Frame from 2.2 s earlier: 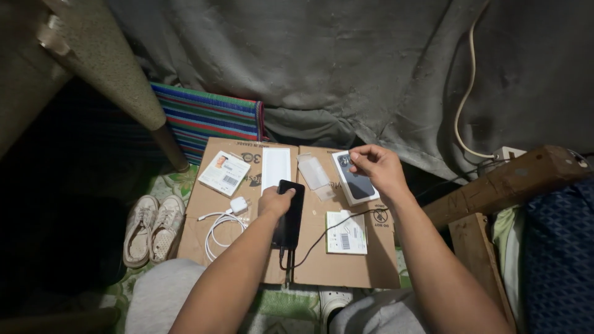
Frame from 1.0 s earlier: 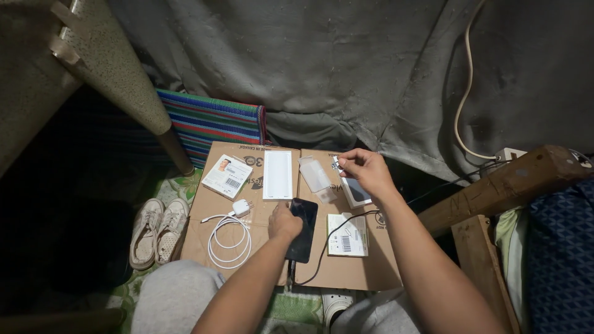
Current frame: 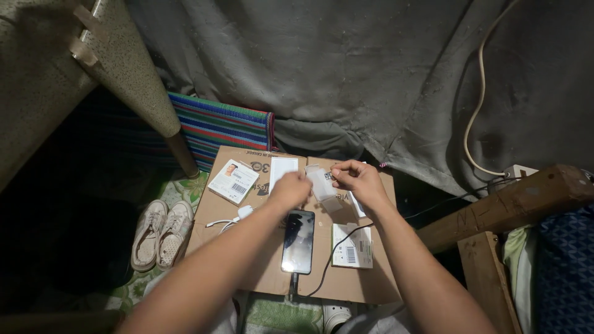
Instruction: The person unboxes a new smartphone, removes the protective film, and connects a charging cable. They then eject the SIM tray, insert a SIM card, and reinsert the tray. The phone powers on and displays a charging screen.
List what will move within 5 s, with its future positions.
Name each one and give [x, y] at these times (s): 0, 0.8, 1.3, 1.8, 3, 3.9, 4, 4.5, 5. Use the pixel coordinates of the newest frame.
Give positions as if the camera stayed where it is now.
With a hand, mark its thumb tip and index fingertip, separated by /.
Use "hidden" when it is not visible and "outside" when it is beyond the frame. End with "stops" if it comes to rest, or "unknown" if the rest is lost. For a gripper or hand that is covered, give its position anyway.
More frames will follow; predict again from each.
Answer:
black SIM tray: [329, 174] [319, 170] [317, 173] [316, 171] [336, 157] [347, 133] [373, 127] [369, 165] hidden
left hand: [310, 181]/[306, 185] [311, 166]/[313, 169] [309, 172]/[314, 175] [307, 169]/[313, 173] [331, 148]/[342, 151] [301, 107]/[355, 96] [295, 111]/[359, 98] [268, 108]/[344, 77] [277, 99]/[348, 72]
right hand: [335, 173]/[333, 171] [330, 179]/[327, 178] [322, 224]/[322, 219] [323, 221]/[325, 221] [344, 147]/[347, 150] [360, 134]/[364, 129] [384, 129]/[388, 124] [389, 163]/[364, 151] [340, 157]/[346, 136]

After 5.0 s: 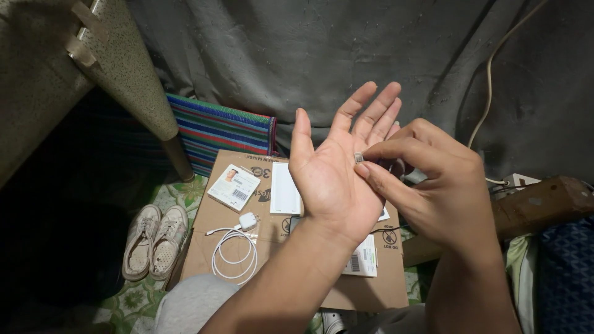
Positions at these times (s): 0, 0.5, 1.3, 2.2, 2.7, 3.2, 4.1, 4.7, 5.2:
cream SIM card: [359, 158] [354, 168] [360, 166] [359, 169] [348, 164] [337, 159] [338, 172] [339, 181] hidden
dark patterned SIM card: hidden hidden [354, 176] [354, 179] [341, 177] [333, 178] [333, 189] [358, 158] [378, 134]
left hand: [298, 108]/[372, 83] [298, 119]/[368, 100] [290, 117]/[372, 87] [287, 116]/[371, 85] [274, 112]/[354, 79] [262, 112]/[339, 77] [272, 124]/[345, 101] [301, 134]/[345, 131] [365, 144]/[367, 148]
right hand: [362, 170]/[369, 149] [364, 178]/[365, 158] [368, 175]/[370, 156] [383, 175]/[383, 154] [379, 214]/[345, 168] [380, 206]/[358, 153] [360, 187]/[351, 176] [356, 187]/[358, 182] [389, 137]/[384, 135]

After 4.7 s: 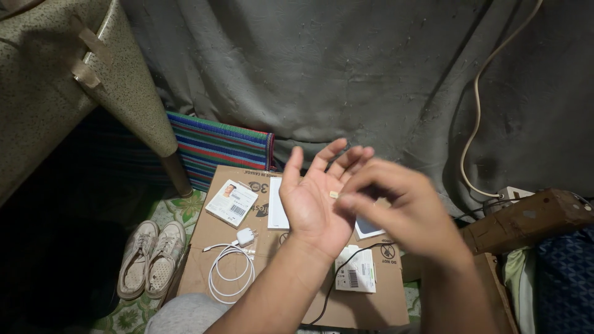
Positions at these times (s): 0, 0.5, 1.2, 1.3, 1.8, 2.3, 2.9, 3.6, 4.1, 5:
black SIM tray: hidden [372, 152] [371, 155] [370, 154] [367, 154] [379, 182] [367, 158] [368, 168] [365, 166] [351, 170]
dark patterned SIM card: [351, 173] [370, 149] [360, 155] [360, 155] [360, 153] [373, 173] [366, 155] hidden hidden hidden
left hand: [296, 151]/[338, 147] [358, 160]/[360, 163] [355, 159]/[354, 165] [355, 160]/[355, 166] [356, 158]/[354, 165] [365, 172]/[364, 178] [354, 156]/[356, 161] [366, 171]/[363, 176] [360, 168]/[353, 176] [343, 168]/[338, 172]
right hand: [350, 201]/[351, 196] [380, 153]/[376, 150] [382, 149]/[381, 138] [380, 148]/[379, 139] [379, 149]/[379, 140] [385, 169]/[376, 165] [376, 155]/[373, 158] [371, 153]/[371, 150] [374, 153]/[367, 151] [361, 166]/[357, 175]

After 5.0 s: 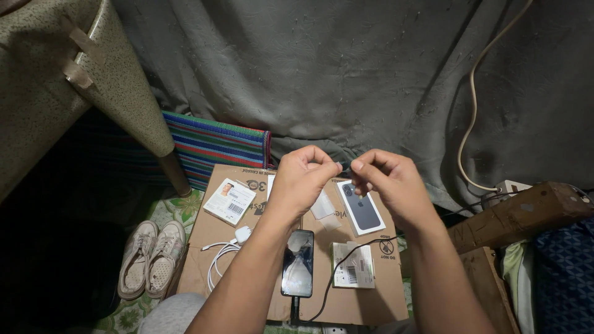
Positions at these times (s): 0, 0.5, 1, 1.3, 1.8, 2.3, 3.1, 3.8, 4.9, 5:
black SIM tray: [346, 168] [347, 170] [345, 173] [341, 172] [342, 163] [344, 155] [323, 152] [331, 160] [334, 166] [334, 166]
cream SIM card: hidden hidden hidden hidden hidden [328, 193] [313, 189] [343, 158] [337, 166] [337, 166]
dark patterned SIM card: hidden hidden [339, 174] [335, 172] [337, 163] [338, 153] hidden hidden hidden hidden
left hand: [338, 166]/[333, 170] [339, 169]/[335, 174] [338, 171]/[333, 176] [328, 156]/[327, 174] [326, 156]/[334, 162] [334, 158]/[342, 145] [309, 149]/[323, 141] [320, 154]/[330, 148] [327, 160]/[338, 158] [327, 160]/[338, 159]
right hand: [356, 164]/[353, 173] [357, 165]/[356, 177] [356, 168]/[356, 178] [355, 166]/[353, 175] [355, 160]/[352, 169] [358, 154]/[354, 164] [314, 195]/[315, 186] [349, 162]/[350, 159] [335, 173]/[337, 159] [335, 173]/[336, 159]

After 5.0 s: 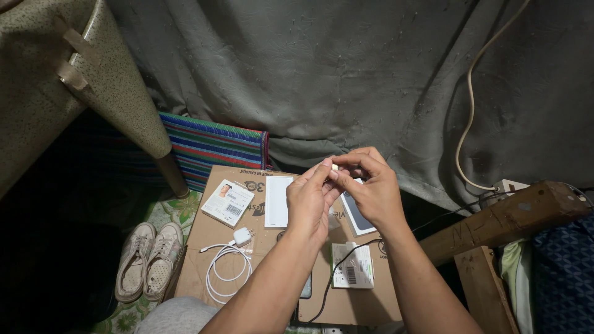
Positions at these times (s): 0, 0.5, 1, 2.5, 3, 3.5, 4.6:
black smartphone: [306, 286] [306, 286] [306, 286] [306, 286] [306, 286] [306, 286] [308, 263]
black SIM tray: [332, 167] [334, 166] [334, 169] [328, 168] [326, 168] [331, 170] [349, 163]
cream SIM card: [335, 167] [334, 166] hidden [331, 168] [330, 169] hidden [354, 165]
dark patterned SIM card: hidden hidden hidden [324, 168] [321, 166] hidden [344, 163]
left hand: [325, 160]/[336, 159] [326, 161]/[334, 157] [327, 163]/[335, 158] [319, 160]/[332, 159] [327, 167]/[320, 159] [327, 167]/[319, 158] [315, 268]/[291, 230]
right hand: [333, 173]/[334, 160] [347, 164]/[345, 162] [340, 167]/[340, 162] [331, 177]/[335, 165] [332, 178]/[336, 167] [332, 180]/[335, 169] [353, 173]/[359, 164]

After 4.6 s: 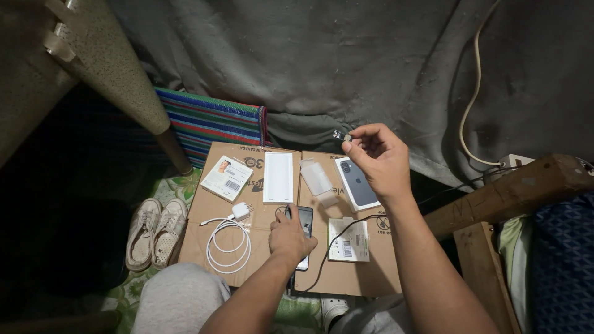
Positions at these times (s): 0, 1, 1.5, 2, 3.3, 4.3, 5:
black smartphone: [303, 236] [353, 157] [352, 158] [364, 164] [359, 166] [359, 169] [361, 171]
black SIM tray: [343, 135] [407, 130] [393, 149] [400, 160] [388, 166] [386, 169] [385, 170]
cream SIM card: [347, 137] [415, 132] [400, 148] [408, 160] [393, 166] [391, 169] [387, 170]
dark patterned SIM card: [338, 135] [403, 129] [389, 149] [397, 160] [384, 167] [382, 170] hidden
black charging cable: [331, 242] [373, 213] [372, 213] [386, 210] stops
left hand: [312, 241]/[288, 205] [347, 190]/[342, 124] [347, 190]/[343, 121] [350, 197]/[365, 131] [344, 199]/[355, 136] [349, 201]/[357, 140] [357, 202]/[358, 141]
right hand: [346, 146]/[353, 136] [413, 144]/[420, 131] [404, 158]/[405, 143] [411, 168]/[412, 155] [398, 173]/[397, 163] [394, 174]/[392, 166] [391, 176]/[389, 167]

